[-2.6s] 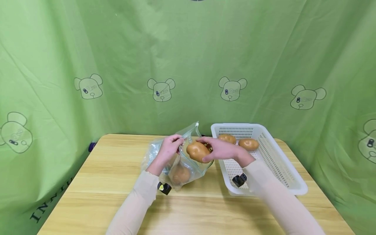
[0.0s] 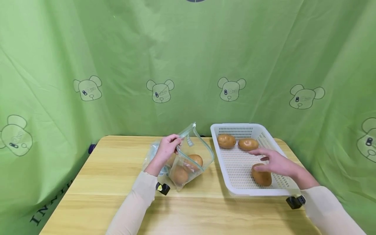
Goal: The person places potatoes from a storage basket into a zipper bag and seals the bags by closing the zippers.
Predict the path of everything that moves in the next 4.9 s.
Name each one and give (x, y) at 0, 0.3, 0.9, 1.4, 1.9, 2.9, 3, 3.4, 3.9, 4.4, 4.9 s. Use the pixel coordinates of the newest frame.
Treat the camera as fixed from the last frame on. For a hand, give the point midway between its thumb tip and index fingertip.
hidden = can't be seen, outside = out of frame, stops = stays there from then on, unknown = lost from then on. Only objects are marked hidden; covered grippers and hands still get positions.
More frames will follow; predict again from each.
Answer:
brown potato: (261, 175) (261, 175) (261, 175) (261, 174) (261, 174) (263, 167) (263, 166) (255, 159) (237, 149) (217, 148) (201, 152)
right hand: (258, 160) (262, 163) (265, 167) (264, 168) (264, 170) (267, 162) (267, 161) (259, 154) (244, 145) (225, 145) (209, 148)

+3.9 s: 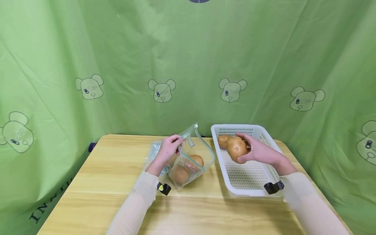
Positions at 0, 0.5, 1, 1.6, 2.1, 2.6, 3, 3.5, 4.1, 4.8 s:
brown potato: (237, 149) (218, 147) (201, 151) (194, 153) (192, 152) (187, 154) (183, 153) stops
right hand: (244, 146) (226, 145) (210, 148) (202, 150) (201, 147) (200, 145) (205, 147) (231, 136) (237, 137) (235, 139)

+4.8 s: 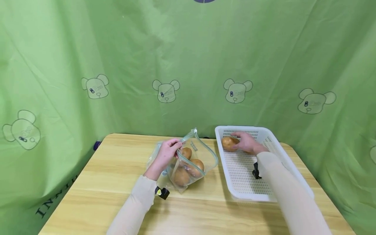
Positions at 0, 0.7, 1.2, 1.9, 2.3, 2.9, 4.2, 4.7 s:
brown potato: (230, 144) (230, 144) (229, 146) (233, 148) (235, 143) (223, 147) (192, 159) (184, 168)
right hand: (240, 141) (237, 143) (236, 145) (241, 147) (243, 142) (231, 145) (199, 159) (200, 158)

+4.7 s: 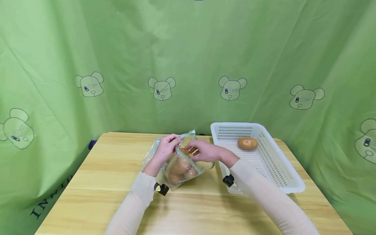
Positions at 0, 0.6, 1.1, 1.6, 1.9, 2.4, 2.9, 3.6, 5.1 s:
brown potato: (247, 144) (247, 144) (247, 144) (247, 144) (247, 144) (246, 143) (243, 145) (240, 148) (216, 146)
right hand: (197, 154) (219, 138) (242, 132) (250, 136) (251, 138) (253, 140) (251, 145) (246, 147) (222, 146)

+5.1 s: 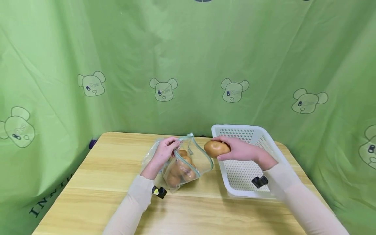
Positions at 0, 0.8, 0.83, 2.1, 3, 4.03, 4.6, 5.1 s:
clear zipper bag: (182, 163) (182, 163) (181, 163) (180, 163) (179, 163) (178, 161) (176, 159) (175, 159)
brown potato: (173, 180) (173, 180) (173, 180) (173, 180) (173, 180) (172, 177) (181, 172) (183, 170)
brown potato: (189, 175) (189, 175) (189, 175) (189, 175) (189, 175) (184, 169) (189, 158) (189, 156)
brown potato: (182, 155) (182, 155) (182, 155) hidden hidden hidden (161, 153) (162, 153)
brown potato: (180, 166) (180, 166) (180, 166) (180, 166) (180, 166) (172, 161) stops
brown potato: (217, 149) (196, 155) (196, 154) (192, 151) (195, 160) (190, 155) (187, 143) (184, 141)
left hand: (190, 142) (191, 141) (191, 141) (191, 138) (190, 137) (180, 135) (172, 137) (170, 136)
right hand: (222, 149) (203, 154) (203, 154) (201, 150) (205, 151) (207, 168) (212, 152) (212, 148)

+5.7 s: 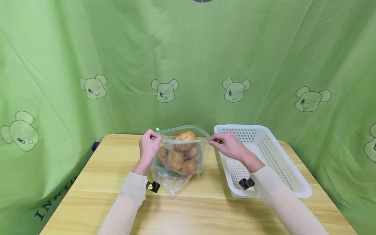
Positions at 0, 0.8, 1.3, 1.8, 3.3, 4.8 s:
clear zipper bag: (179, 159) (179, 160) (180, 160) (182, 161) (186, 168) (187, 168)
brown potato: (188, 168) (189, 169) (190, 170) (193, 172) (193, 181) (196, 183)
brown potato: (191, 152) (191, 153) (192, 154) (196, 157) (176, 173) (177, 174)
brown potato: (163, 155) (161, 160) (160, 166) (163, 170) (175, 193) (174, 195)
brown potato: (175, 159) (175, 161) (176, 162) (179, 163) (189, 166) (191, 171)
brown potato: (184, 140) (184, 142) (185, 144) (190, 147) (190, 147) (197, 152)
left hand: (168, 138) (166, 138) (170, 133) (163, 129) (176, 132) (175, 131)
right hand: (218, 142) (220, 139) (222, 137) (229, 130) (189, 132) (195, 133)

